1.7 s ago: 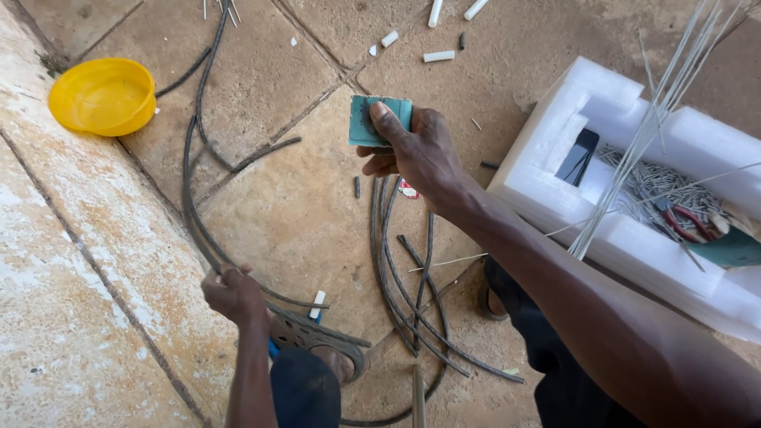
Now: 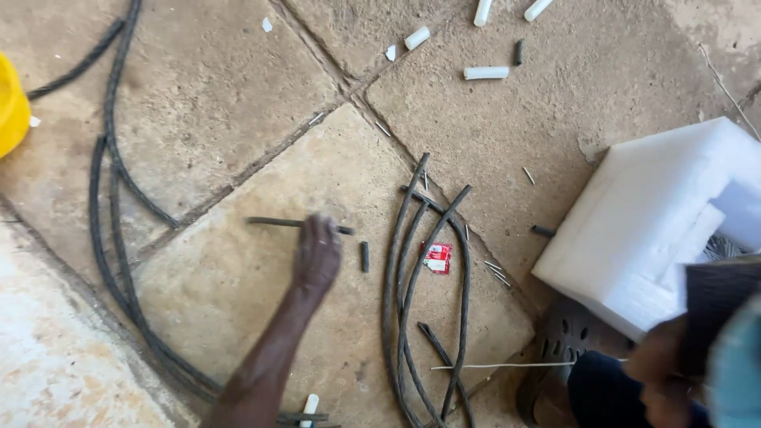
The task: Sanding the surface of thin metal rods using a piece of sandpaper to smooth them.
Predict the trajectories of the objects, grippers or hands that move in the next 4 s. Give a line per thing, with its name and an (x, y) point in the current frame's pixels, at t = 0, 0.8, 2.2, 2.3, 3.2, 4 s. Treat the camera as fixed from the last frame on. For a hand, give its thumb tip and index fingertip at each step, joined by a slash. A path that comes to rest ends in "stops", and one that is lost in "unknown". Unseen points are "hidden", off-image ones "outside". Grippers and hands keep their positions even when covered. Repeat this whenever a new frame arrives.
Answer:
green sandpaper piece: hidden outside outside (469, 382) outside (542, 427)
short dark twisted rod: (301, 224) hidden outside outside outside outside
left hand: (330, 240)/(329, 218) outside outside outside outside outside

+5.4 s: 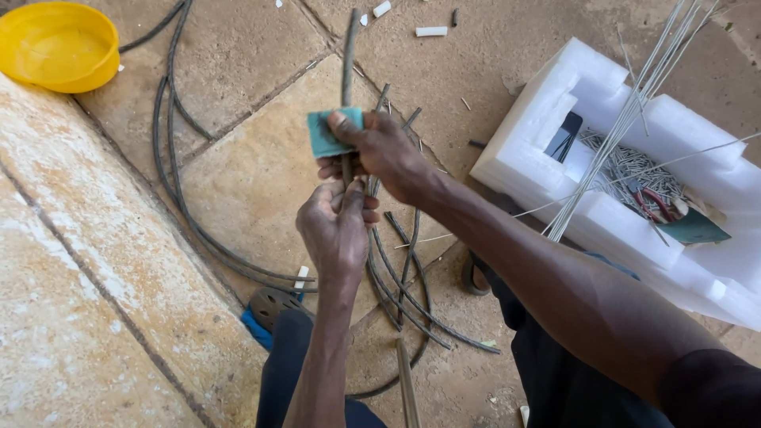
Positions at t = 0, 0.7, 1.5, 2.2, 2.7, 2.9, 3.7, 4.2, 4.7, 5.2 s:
green sandpaper piece: (334, 132) (363, 105) (348, 127) (320, 259) (313, 245) (319, 241) (311, 249) (315, 227) (316, 237) (338, 144)
short dark twisted rod: (346, 107) (375, 107) (365, 98) (284, 210) (285, 200) (270, 196) (248, 197) (310, 198) (288, 198) (355, 144)
left hand: (355, 184)/(359, 187) (369, 185)/(378, 187) (397, 185)/(371, 193) (253, 168)/(264, 180) (237, 169)/(257, 166) (234, 162)/(249, 170) (190, 177)/(208, 174) (288, 164)/(291, 172) (269, 161)/(268, 175) (306, 168)/(321, 183)
right hand: (326, 116)/(321, 146) (359, 91)/(346, 114) (345, 105)/(342, 130) (303, 250)/(314, 271) (299, 235)/(305, 266) (306, 232)/(313, 255) (300, 235)/(304, 261) (302, 221)/(312, 238) (308, 234)/(318, 241) (331, 135)/(328, 156)

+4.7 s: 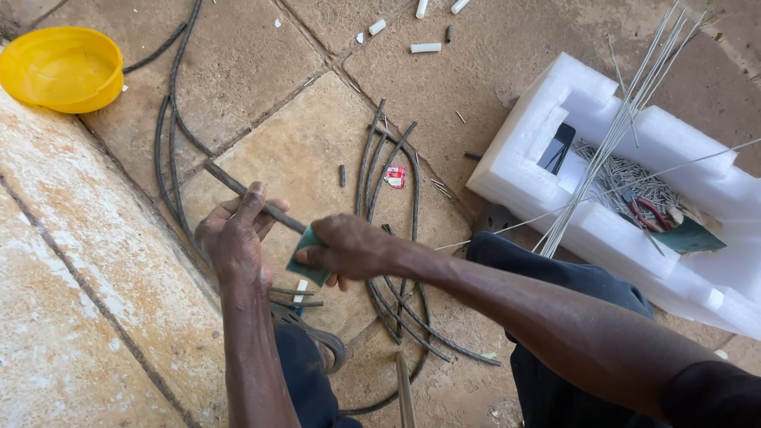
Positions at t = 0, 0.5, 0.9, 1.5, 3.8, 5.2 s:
green sandpaper piece: (310, 256) (331, 165) (367, 118) (385, 104) (436, 140) (312, 162)
short dark twisted rod: (283, 218) (349, 164) (378, 157) (392, 169) hidden (231, 272)
long dark twisted rod: (176, 69) (176, 69) (176, 69) (176, 69) (204, 48) (243, 297)
left hand: (264, 183)/(263, 196) (299, 189)/(315, 203) (373, 214)/(366, 214) (377, 218)/(383, 222) (275, 162)/(276, 166) (356, 258)/(365, 278)
right hand: (303, 253)/(312, 259) (323, 157)/(321, 176) (367, 99)/(357, 127) (375, 90)/(369, 110) (435, 122)/(414, 181) (311, 133)/(310, 159)

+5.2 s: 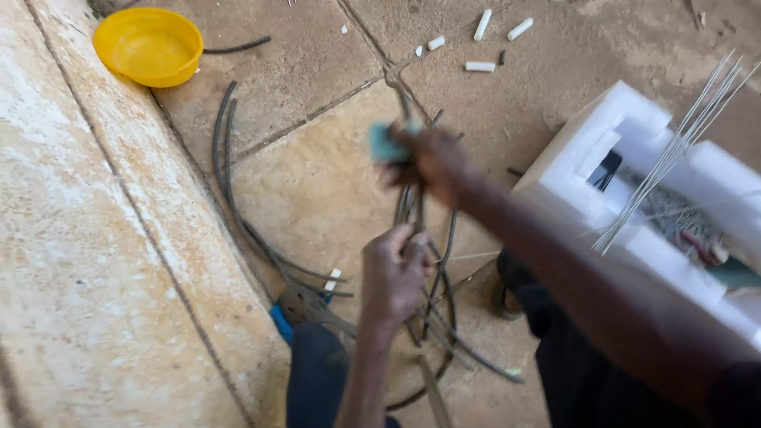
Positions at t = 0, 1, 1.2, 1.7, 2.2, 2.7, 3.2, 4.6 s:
green sandpaper piece: (392, 140) (443, 140) (526, 72) (576, 46) (451, 113) (416, 174) (434, 145) (503, 82)
long dark twisted rod: (416, 196) (449, 141) (500, 150) (504, 164) (460, 162) (423, 162) (450, 180) (479, 175)
left hand: (426, 232)/(431, 254) (464, 192)/(475, 191) (486, 217)/(501, 223) (479, 230)/(501, 242) (462, 218)/(483, 228) (434, 204)/(452, 218) (455, 225)/(467, 227) (474, 226)/(490, 232)
right hand: (398, 112)/(389, 137) (459, 109)/(442, 138) (536, 65)/(507, 82) (585, 36)/(557, 55) (463, 89)/(447, 114) (411, 155)/(408, 180) (435, 126)/(430, 150) (490, 77)/(480, 92)

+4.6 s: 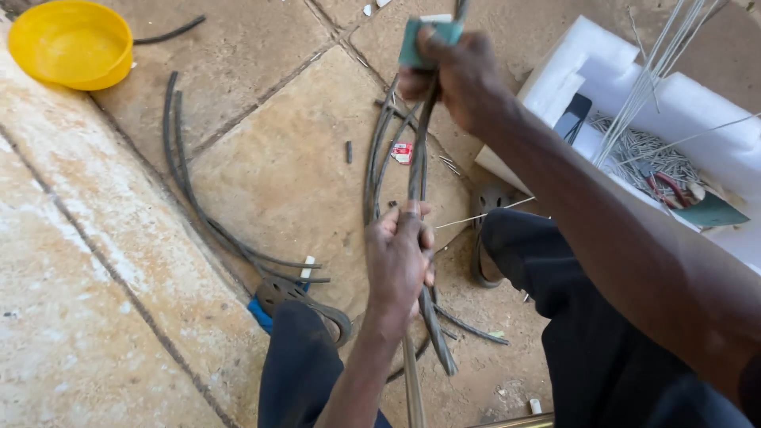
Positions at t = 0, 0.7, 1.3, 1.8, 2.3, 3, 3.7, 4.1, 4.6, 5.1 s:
green sandpaper piece: (428, 43) (400, 85) (379, 111) (377, 96) (373, 101) (352, 158) (303, 198) (287, 206) (275, 200) (279, 198)
long dark twisted rod: (420, 149) (417, 133) (396, 134) (392, 137) (394, 124) (363, 68) (319, 105) (300, 113) (279, 111) (287, 107)
thin silver wire: (612, 166) (612, 166) (612, 166) (612, 166) (612, 166) (612, 116) (584, 113) (637, 82) (658, 104) (659, 77)
left hand: (413, 206)/(432, 209) (419, 152)/(446, 167) (393, 155)/(421, 178) (394, 184)/(420, 182) (390, 186)/(419, 185) (465, 183)/(468, 185) (475, 182)/(477, 189) (495, 172)/(490, 186) (576, 177)/(564, 195) (571, 193)/(557, 205)
right hand: (413, 39)/(407, 57) (396, 75)/(385, 101) (378, 85)/(369, 116) (371, 81)/(365, 105) (360, 97)/(364, 126) (343, 148)/(359, 174) (291, 195)/(311, 224) (280, 196)/(293, 213) (267, 194)/(279, 213) (269, 188)/(279, 208)

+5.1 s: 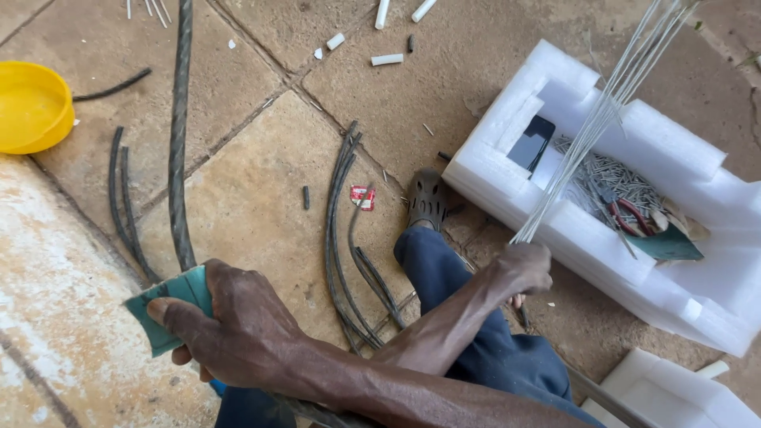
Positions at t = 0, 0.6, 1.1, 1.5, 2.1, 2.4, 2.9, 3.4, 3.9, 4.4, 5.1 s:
green sandpaper piece: (171, 308) (236, 225) (308, 153) (304, 154) (320, 133) (259, 241) (290, 179) (285, 179) (280, 189) (259, 227) (248, 217)
long dark twisted rod: (177, 202) (265, 180) (336, 235) (348, 244) (373, 256) (297, 257) (317, 253) (306, 252) (305, 256) (298, 288) (298, 285)
left hand: (526, 236)/(514, 248) (266, 285)/(290, 276) (333, 303)/(342, 297) (352, 299)/(346, 280) (376, 305)/(382, 298) (332, 275)/(339, 269) (325, 274)/(342, 275) (295, 267)/(325, 263) (307, 261)/(324, 260) (283, 257)/(316, 258) (273, 241)/(301, 257)
right hand: (151, 305)/(177, 315) (225, 217)/(228, 228) (300, 146)/(292, 155) (294, 137)/(290, 166) (302, 125)/(303, 151) (241, 225)/(259, 236) (270, 167)/(274, 186) (265, 165)/(272, 187) (266, 174)/(272, 187) (244, 207)/(255, 228) (219, 212)/(239, 231)

